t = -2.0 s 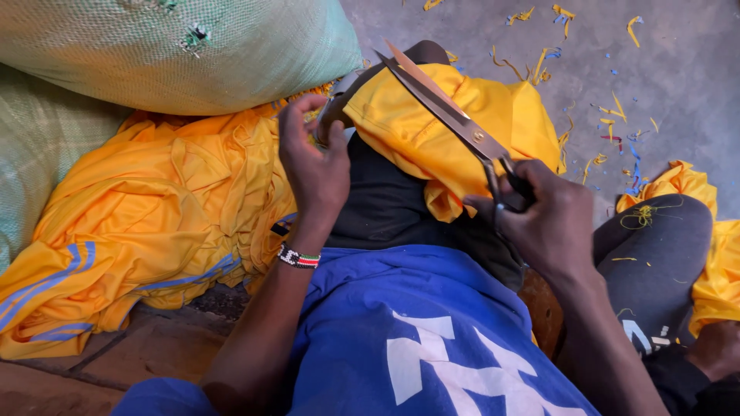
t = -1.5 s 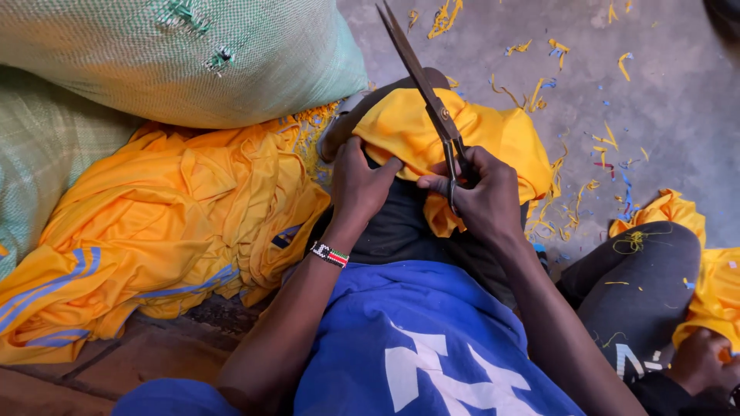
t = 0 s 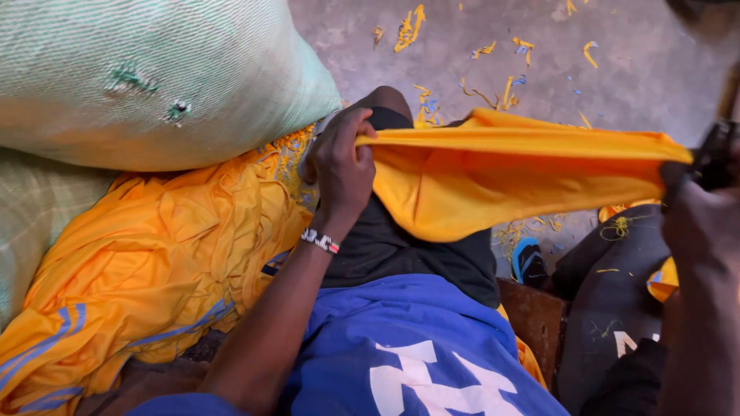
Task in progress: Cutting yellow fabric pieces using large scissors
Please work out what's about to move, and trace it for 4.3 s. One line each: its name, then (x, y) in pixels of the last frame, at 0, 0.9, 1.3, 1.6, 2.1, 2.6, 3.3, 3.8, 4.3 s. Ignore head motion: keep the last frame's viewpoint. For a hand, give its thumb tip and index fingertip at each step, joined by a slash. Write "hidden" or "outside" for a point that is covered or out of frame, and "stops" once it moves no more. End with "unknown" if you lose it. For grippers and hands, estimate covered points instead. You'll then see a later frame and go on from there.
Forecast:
large black-handled scissors: (724, 125) (634, 181) (434, 211) (456, 199) (455, 235) (516, 290) (497, 281) (491, 275) (486, 267)
yellow fabric garment: (509, 168) (472, 112) (417, 168) (415, 163) (421, 169) (425, 169) (424, 161) stops
right hand: (666, 165)/(677, 162) (565, 260)/(585, 260) (435, 268)/(453, 272) (442, 264)/(462, 266) (457, 291)/(476, 289) (511, 356)/(549, 342) (493, 353)/(499, 296) (489, 336)/(525, 332) (481, 332)/(527, 319)

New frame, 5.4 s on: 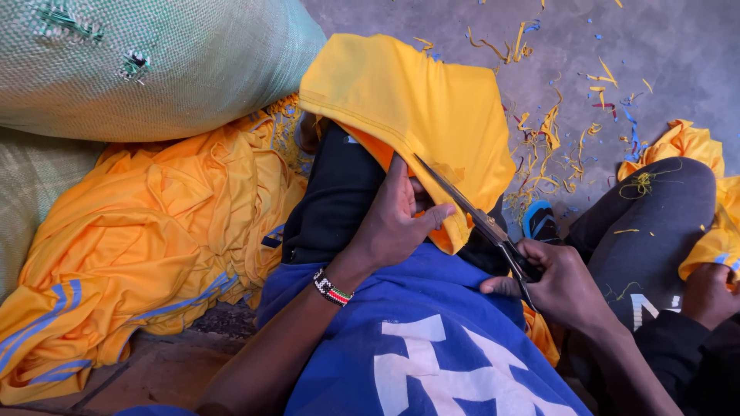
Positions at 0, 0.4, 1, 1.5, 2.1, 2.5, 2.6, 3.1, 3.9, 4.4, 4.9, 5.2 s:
large black-handled scissors: (486, 223) (479, 214) (479, 205) (475, 198) (477, 208) (476, 208) (475, 207) (476, 203) (475, 200) (467, 201) (459, 198) (467, 194)
left hand: (459, 199)/(442, 147) (459, 202)/(429, 137) (447, 181)/(439, 132) (438, 169)/(433, 134) (435, 179)/(427, 140) (429, 177)/(420, 134) (434, 176)/(422, 133) (441, 176)/(425, 132) (420, 155)/(420, 130) (431, 175)/(418, 131) (435, 182)/(414, 136) (428, 169)/(413, 128)
right hand: (481, 291)/(518, 281) (476, 278)/(517, 268) (472, 279)/(509, 258) (479, 261)/(501, 248) (470, 282)/(504, 254) (467, 285)/(501, 249) (466, 286)/(502, 252) (469, 274)/(506, 250) (472, 263)/(506, 249) (463, 271)/(503, 249) (453, 270)/(489, 244) (460, 259)/(498, 248)

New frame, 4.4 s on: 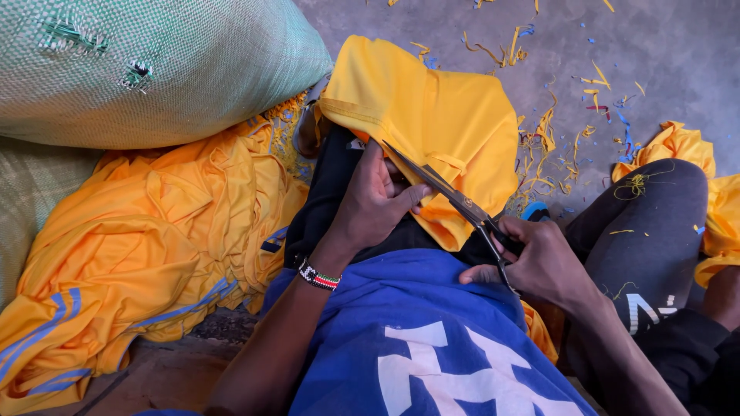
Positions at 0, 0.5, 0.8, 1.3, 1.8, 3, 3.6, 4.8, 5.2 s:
large black-handled scissors: (467, 207) (460, 204) (467, 200) (461, 203) (455, 198) (458, 200) (455, 195) (468, 194) (464, 187)
left hand: (433, 183)/(419, 140) (437, 190)/(415, 144) (429, 177)/(413, 136) (428, 177)/(413, 134) (432, 187)/(411, 136) (428, 183)/(414, 142) (435, 189)/(408, 119) (438, 172)/(425, 124) (442, 177)/(425, 126)
right hand: (465, 277)/(503, 254) (454, 275)/(490, 249) (461, 264)/(499, 253) (453, 278)/(490, 251) (450, 273)/(485, 247) (457, 266)/(492, 251) (447, 266)/(483, 245) (459, 264)/(497, 246) (453, 262)/(490, 237)

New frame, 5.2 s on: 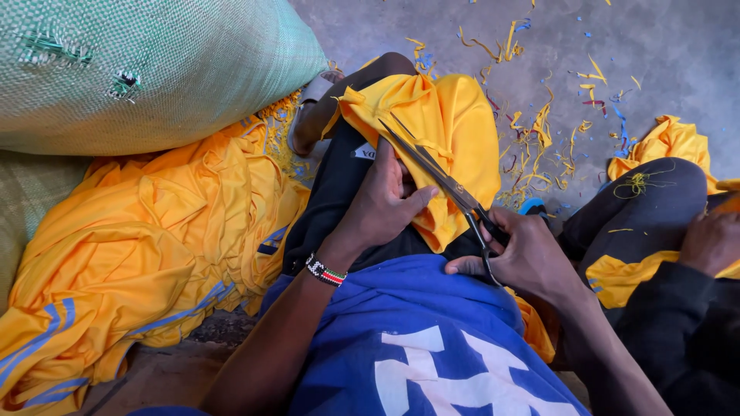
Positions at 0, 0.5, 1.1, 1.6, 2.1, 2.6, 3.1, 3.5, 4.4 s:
large black-handled scissors: (460, 194) (462, 199) (516, 183) (471, 137) (488, 137) (501, 138) (502, 134) (497, 131) (518, 139)
yellow fabric garment: (431, 141) (432, 143) (445, 147) (456, 153) (468, 166) (477, 161) (479, 163) (476, 169) (465, 169)
left hand: (437, 185)/(420, 133) (436, 189)/(417, 131) (461, 221)/(461, 200) (479, 241)/(474, 241) (461, 167)/(463, 168) (484, 187)/(482, 182) (470, 168)/(468, 174) (466, 166)/(466, 172) (386, 112)/(391, 112)
right hand: (450, 270)/(487, 244) (454, 258)/(491, 249) (490, 238)/(524, 248) (465, 196)/(489, 194) (473, 194)/(494, 200) (484, 189)/(500, 195) (483, 187)/(502, 197) (472, 183)/(493, 194) (482, 195)/(508, 199)

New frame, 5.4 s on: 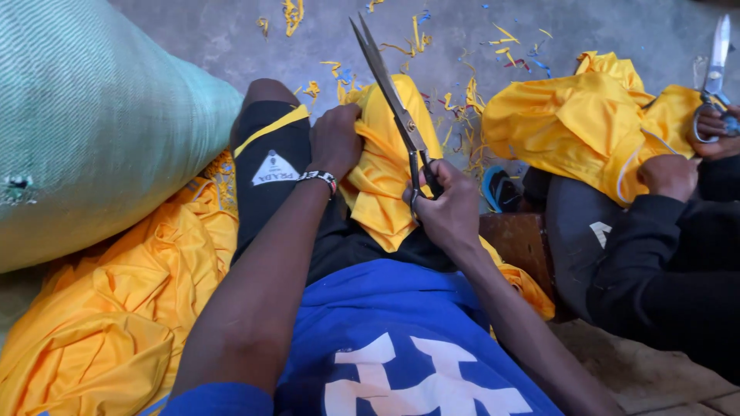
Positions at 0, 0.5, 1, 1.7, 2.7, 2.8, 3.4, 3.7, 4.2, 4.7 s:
large black-handled scissors: (408, 127) (603, 123) (593, 203) (369, 123) (379, 170) (393, 182) (405, 195) (397, 195) (394, 172) (409, 154)
yellow fabric garment: (391, 162) (429, 166) (393, 144) (349, 137) (347, 160) (347, 162) (348, 166) (351, 167) (359, 170) (368, 143)
left hand: (356, 124)/(359, 118) (336, 114)/(342, 100) (257, 96)/(268, 84) (261, 172)/(233, 145) (267, 196)/(273, 200) (267, 203)/(273, 199) (267, 215)/(273, 224) (268, 220)/(272, 228) (140, 192)/(149, 191) (227, 195)/(239, 220)
right hand: (408, 185)/(420, 182) (548, 197)/(568, 195) (570, 253)/(586, 253) (385, 177)/(395, 169) (398, 215)/(426, 209) (414, 221)/(448, 214) (465, 217)/(472, 222) (457, 214)/(458, 217) (407, 216)/(427, 206) (421, 188)/(443, 188)

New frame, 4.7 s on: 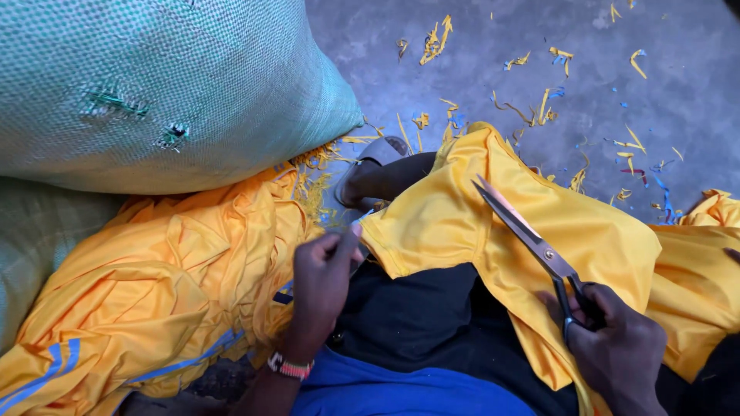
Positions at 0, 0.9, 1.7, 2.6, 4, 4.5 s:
large black-handled scissors: (548, 254) (586, 246) (577, 239) (555, 233) (555, 218) (515, 157)
yellow fabric garment: (520, 231) (542, 233) (541, 245) (532, 244) stops
left hand: (357, 227)/(358, 257) (471, 184)/(473, 190) (462, 236)/(444, 224) (469, 232)/(465, 232) (489, 205)/(491, 193) (481, 193)/(481, 195)
right hand: (550, 297)/(577, 310) (565, 287)/(588, 301) (559, 280)/(578, 289) (542, 276)/(564, 287) (536, 269)/(563, 277) (490, 207)/(504, 209)

